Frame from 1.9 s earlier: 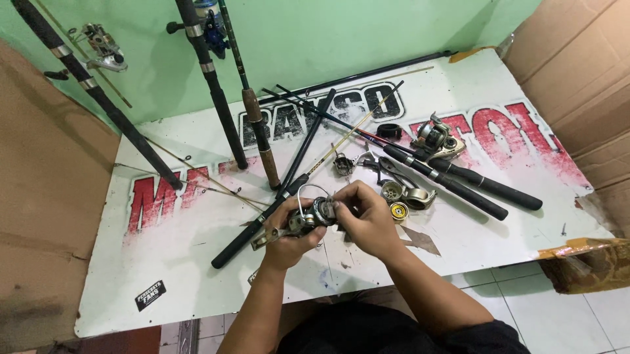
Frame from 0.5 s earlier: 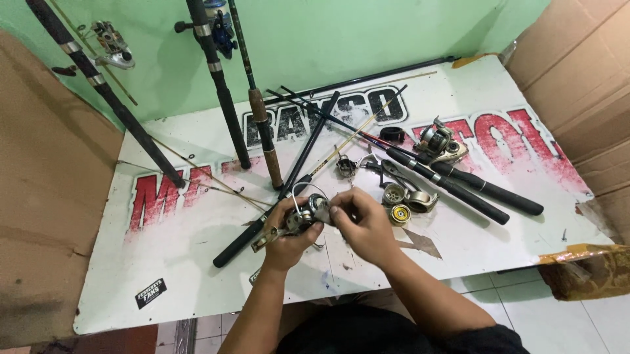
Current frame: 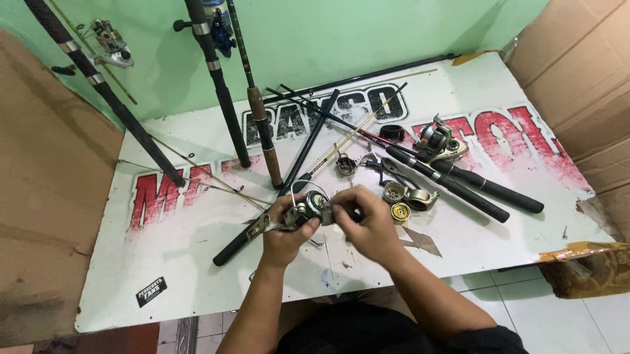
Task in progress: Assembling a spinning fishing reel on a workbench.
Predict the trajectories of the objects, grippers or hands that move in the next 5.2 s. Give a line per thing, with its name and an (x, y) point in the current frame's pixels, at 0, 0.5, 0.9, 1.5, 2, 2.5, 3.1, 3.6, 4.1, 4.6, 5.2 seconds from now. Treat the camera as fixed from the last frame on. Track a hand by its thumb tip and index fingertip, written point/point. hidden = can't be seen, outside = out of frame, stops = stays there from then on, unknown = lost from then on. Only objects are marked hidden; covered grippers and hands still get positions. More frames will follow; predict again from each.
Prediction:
small gray sandpaper scrap: (328, 215) (324, 212) (321, 216) (325, 212) (327, 208) (327, 203) (324, 209) (325, 209) (325, 209) (328, 212) (321, 218)

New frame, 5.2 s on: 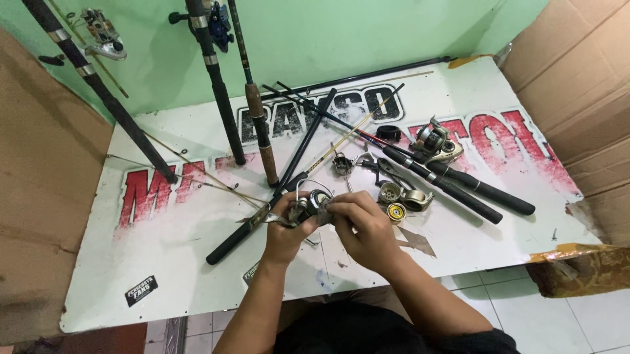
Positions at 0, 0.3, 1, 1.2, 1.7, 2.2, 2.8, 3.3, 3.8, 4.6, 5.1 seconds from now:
silver and black spinning reel: (307, 206) (308, 206) (304, 201) (305, 203) (307, 222) (307, 221) (310, 226) (309, 221) (312, 224) (304, 218) (307, 217)
small gray sandpaper scrap: (323, 215) (322, 215) (325, 203) (322, 208) (321, 211) (322, 209) (332, 211) (326, 207) (333, 209) (325, 216) (330, 213)
left hand: (326, 219)/(313, 198) (320, 218)/(311, 198) (320, 213)/(305, 187) (325, 218)/(311, 192) (328, 226)/(315, 203) (331, 224)/(318, 203) (332, 237)/(319, 208) (330, 229)/(317, 204) (330, 235)/(320, 208) (322, 229)/(309, 204) (326, 231)/(311, 203)
right hand: (336, 211)/(327, 208) (336, 211)/(327, 209) (337, 197)/(330, 194) (336, 204)/(327, 200) (331, 209)/(328, 203) (333, 209)/(328, 204) (343, 210)/(339, 206) (337, 211)/(326, 209) (344, 205)/(338, 202) (333, 216)/(331, 211) (335, 216)/(334, 212)

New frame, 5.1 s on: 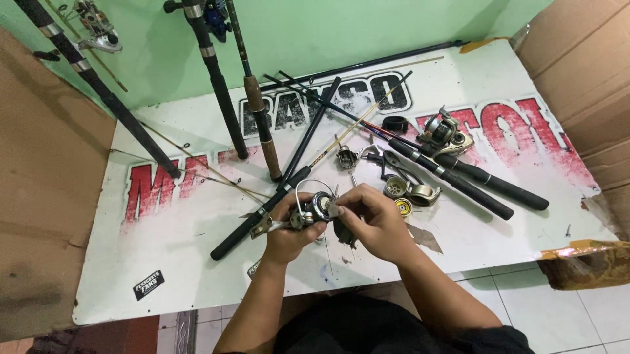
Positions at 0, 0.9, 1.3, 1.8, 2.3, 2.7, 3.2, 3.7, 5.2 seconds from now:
silver and black spinning reel: (309, 213) (302, 201) (315, 190) (319, 189) (314, 183) (319, 174) (320, 165) (319, 174) (315, 200)
small gray sandpaper scrap: (333, 210) (320, 190) (334, 181) (336, 183) (334, 173) (336, 158) (337, 148) (337, 163) (333, 201)
left hand: (329, 227)/(313, 199) (321, 215)/(308, 189) (331, 203)/(319, 181) (329, 199)/(320, 180) (328, 191)/(320, 171) (334, 185)/(324, 164) (331, 176)/(322, 157) (332, 185)/(322, 166) (330, 215)/(318, 191)
right hand: (338, 213)/(337, 209) (329, 191)/(327, 187) (343, 189)/(342, 182) (346, 190)/(341, 183) (346, 179)/(342, 176) (347, 161)/(341, 157) (345, 153)/(340, 148) (346, 167)/(342, 163) (346, 203)/(339, 199)

